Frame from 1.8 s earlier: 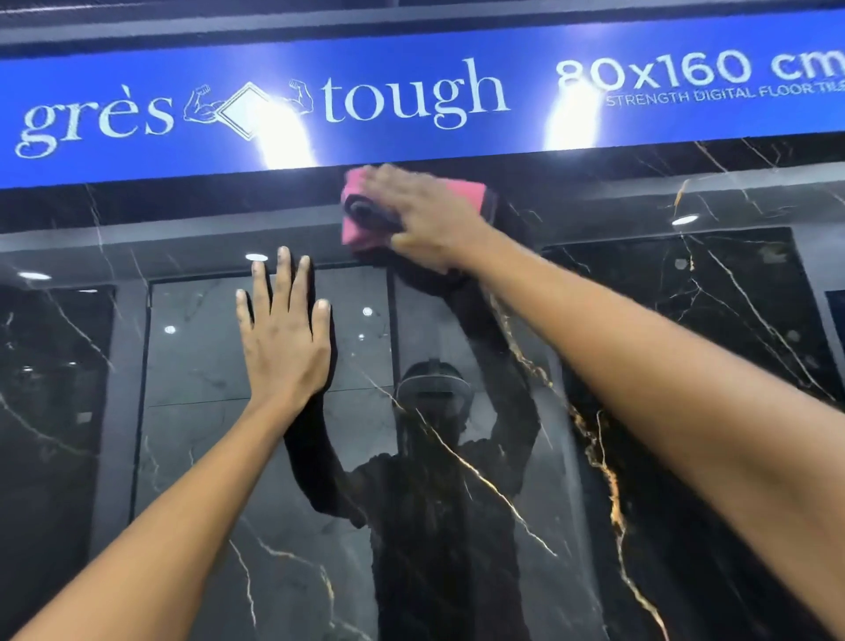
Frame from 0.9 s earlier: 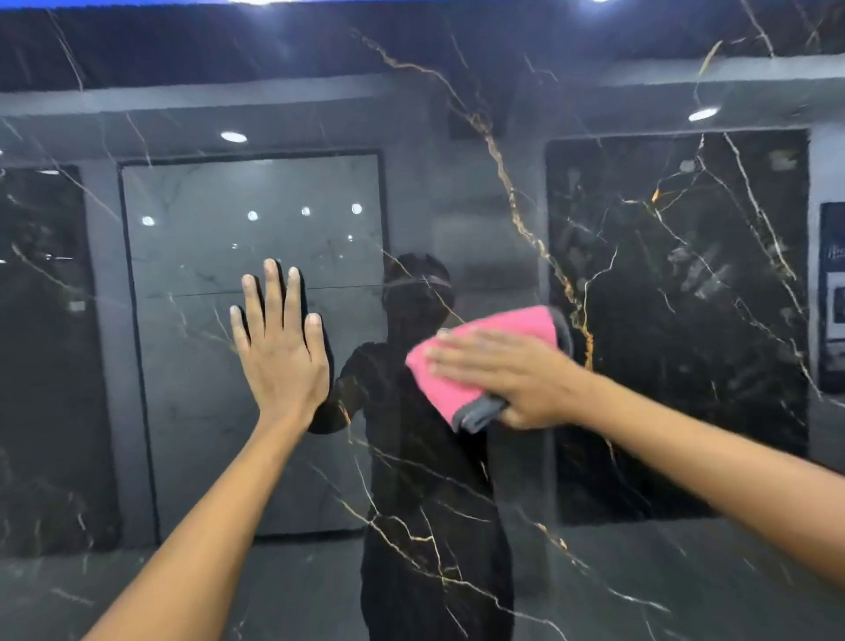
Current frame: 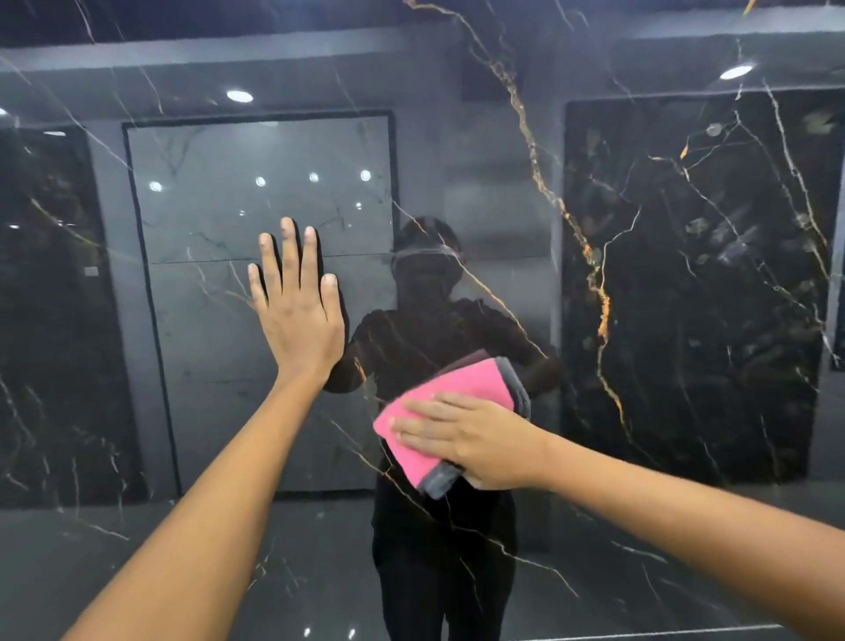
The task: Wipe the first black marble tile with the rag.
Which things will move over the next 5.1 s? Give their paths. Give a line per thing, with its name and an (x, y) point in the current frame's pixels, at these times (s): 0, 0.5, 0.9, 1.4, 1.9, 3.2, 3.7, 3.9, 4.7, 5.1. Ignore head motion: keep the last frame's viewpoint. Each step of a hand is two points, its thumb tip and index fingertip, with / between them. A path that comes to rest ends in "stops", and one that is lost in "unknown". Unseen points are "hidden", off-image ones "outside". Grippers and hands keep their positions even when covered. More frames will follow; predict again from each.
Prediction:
pink rag with gray edging: (452, 420) (473, 389) (455, 440) (474, 498) (492, 486) (562, 404) (533, 455) (465, 536) (625, 492) (554, 612)
left hand: (320, 276)/(299, 229) (320, 275)/(300, 230) (321, 275)/(302, 231) (323, 282)/(306, 237) (368, 435)/(352, 394) (371, 438)/(353, 396) (371, 439)/(355, 397) (369, 439)/(355, 397) (400, 455)/(388, 417) (455, 483)/(451, 442)
right hand: (469, 451)/(404, 420) (484, 410)/(438, 381) (464, 487)/(407, 446) (482, 546)/(427, 506) (500, 532)/(442, 491) (548, 436)/(512, 378) (523, 485)/(488, 430) (490, 595)/(427, 549) (638, 523)/(606, 448) outside/(526, 565)

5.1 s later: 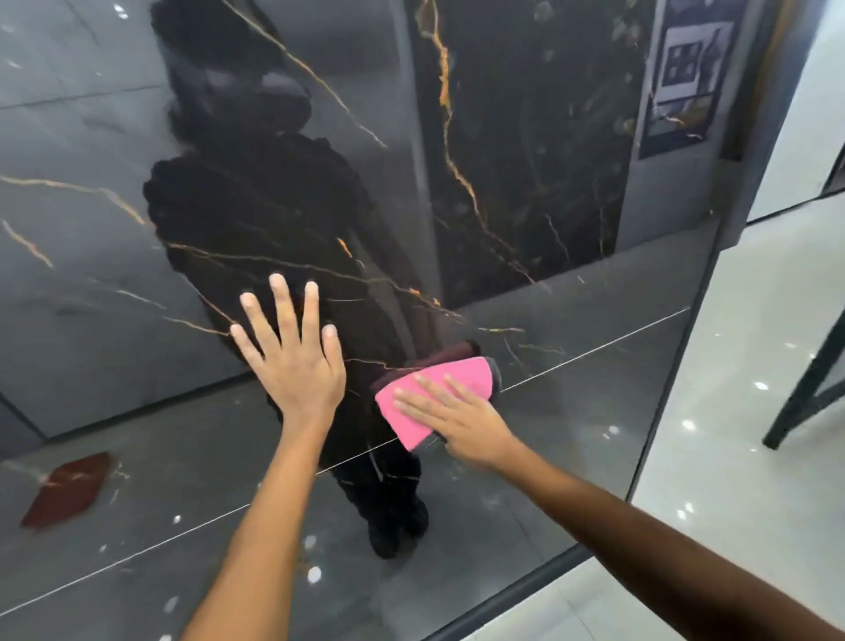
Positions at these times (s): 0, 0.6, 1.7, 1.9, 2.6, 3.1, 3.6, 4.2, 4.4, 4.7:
pink rag with gray edging: (437, 398) (455, 345) (527, 208) (424, 291) outside outside outside outside outside outside
left hand: (320, 320)/(300, 278) (319, 320)/(298, 282) (319, 313)/(301, 275) (283, 209)/(249, 161) (236, 151)/(180, 84) outside outside outside outside outside
right hand: (464, 415)/(408, 370) (468, 370)/(459, 306) (514, 247)/(526, 167) (429, 319)/(369, 275) (509, 25)/outside outside outside outside outside outside

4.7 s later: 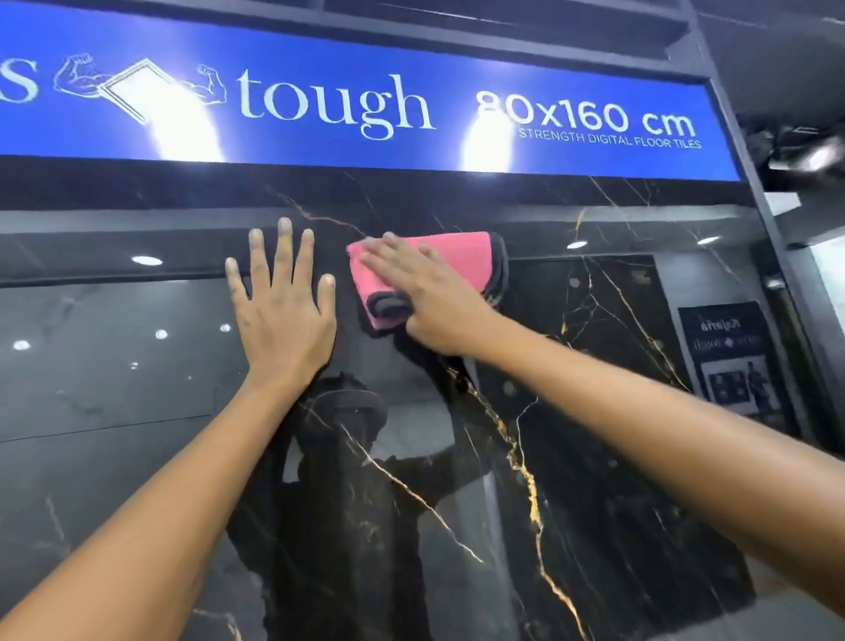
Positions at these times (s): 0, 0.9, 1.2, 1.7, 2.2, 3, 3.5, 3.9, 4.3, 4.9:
pink rag with gray edging: (426, 275) (481, 271) (660, 256) (663, 215) (601, 273) (651, 334) (662, 363) (648, 361) (658, 309) (654, 493)
left hand: (319, 274)/(295, 230) (373, 258)/(344, 227) (472, 259)/(440, 228) (461, 288)/(435, 249) (477, 289)/(451, 249) (470, 429)/(441, 383) stops
right hand: (413, 308)/(374, 255) (462, 295)/(451, 257) (639, 243)/(640, 224) (615, 206)/(606, 188) (586, 301)/(559, 255) (626, 352)/(604, 310) (609, 419)/(594, 363) (598, 432)/(578, 374) (613, 358)/(591, 313) (651, 557)/(597, 510)

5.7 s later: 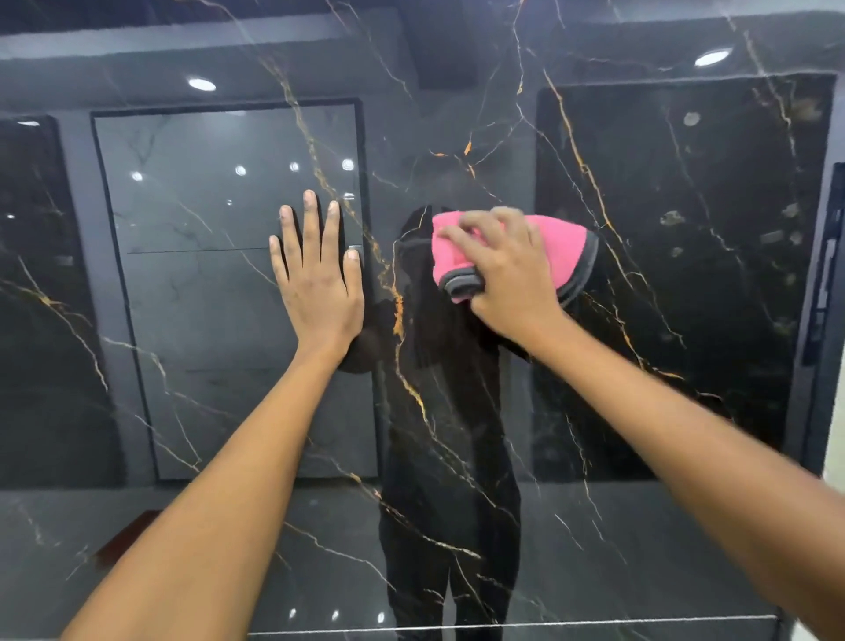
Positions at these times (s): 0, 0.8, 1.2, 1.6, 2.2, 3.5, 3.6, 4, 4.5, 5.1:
pink rag with gray edging: (511, 256) (589, 449) (575, 484) (522, 512) (522, 484) (491, 592) (494, 593) (484, 594) (535, 483) (605, 438)
left hand: (344, 250)/(325, 206) (413, 392)/(395, 351) (413, 392)/(395, 350) (410, 397)/(397, 355) (384, 448)/(367, 407) (385, 447)/(367, 407) (384, 448)/(368, 408) (384, 449)/(369, 407) (387, 447)/(370, 409) (455, 421)/(440, 380)
right hand: (471, 322)/(447, 266) (581, 448)/(546, 414) (558, 483)/(526, 446) (513, 535)/(480, 505) (511, 488)/(478, 448) (521, 608)/(452, 574) (513, 574)/(446, 548) (475, 635)/(437, 583) (506, 503)/(481, 462) (572, 454)/(560, 408)

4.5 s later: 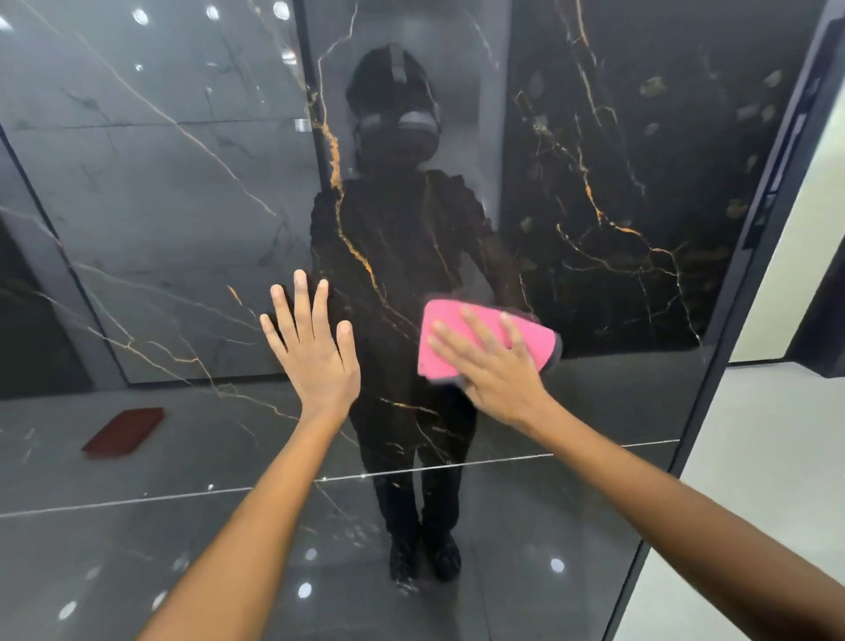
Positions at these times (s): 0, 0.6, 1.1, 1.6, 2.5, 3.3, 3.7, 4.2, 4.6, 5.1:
pink rag with gray edging: (486, 344) (555, 297) (548, 344) (564, 294) (505, 457) (611, 373) (543, 306) (440, 432) (454, 256) outside
left hand: (336, 317)/(315, 280) (406, 287)/(388, 244) (405, 288)/(388, 246) (407, 287)/(389, 244) (406, 304)/(387, 261) (414, 383)/(404, 348) (363, 378)/(351, 348) (292, 361)/(266, 326) (333, 287)/(308, 251) outside
right hand: (458, 364)/(433, 327) (523, 316)/(513, 268) (528, 337)/(541, 284) (534, 297)/(565, 245) (509, 456)/(466, 437) (567, 374)/(620, 358) (511, 297)/(522, 258) (446, 445)/(395, 435) (423, 290)/(391, 245) (529, 30)/outside

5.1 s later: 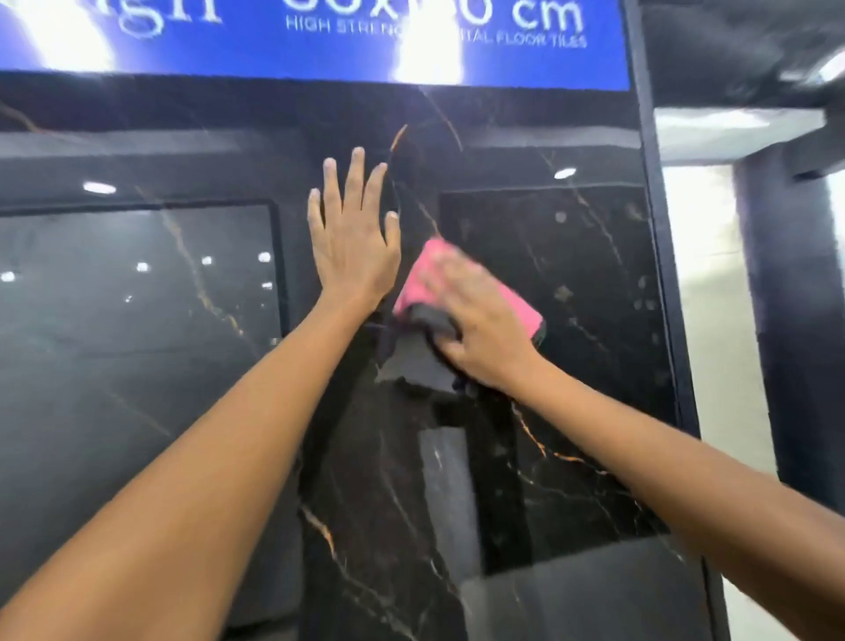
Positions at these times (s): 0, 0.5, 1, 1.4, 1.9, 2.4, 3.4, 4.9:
pink rag with gray edging: (466, 303) (461, 192) (450, 139) (486, 164) (631, 252) (633, 264) (565, 198) (638, 170)
left hand: (384, 211)/(371, 163) (365, 183)/(352, 139) (370, 184)/(351, 139) (426, 166)/(400, 126) (530, 158)/(505, 122) (513, 174)/(498, 139) (457, 204)/(436, 169) (463, 230)/(446, 198)
right hand: (451, 323)/(434, 275) (440, 218)/(415, 174) (454, 144)/(433, 97) (474, 163)/(464, 109) (595, 249)/(629, 199) (604, 246)/(618, 196) (555, 205)/(532, 154) (615, 160)/(629, 115)

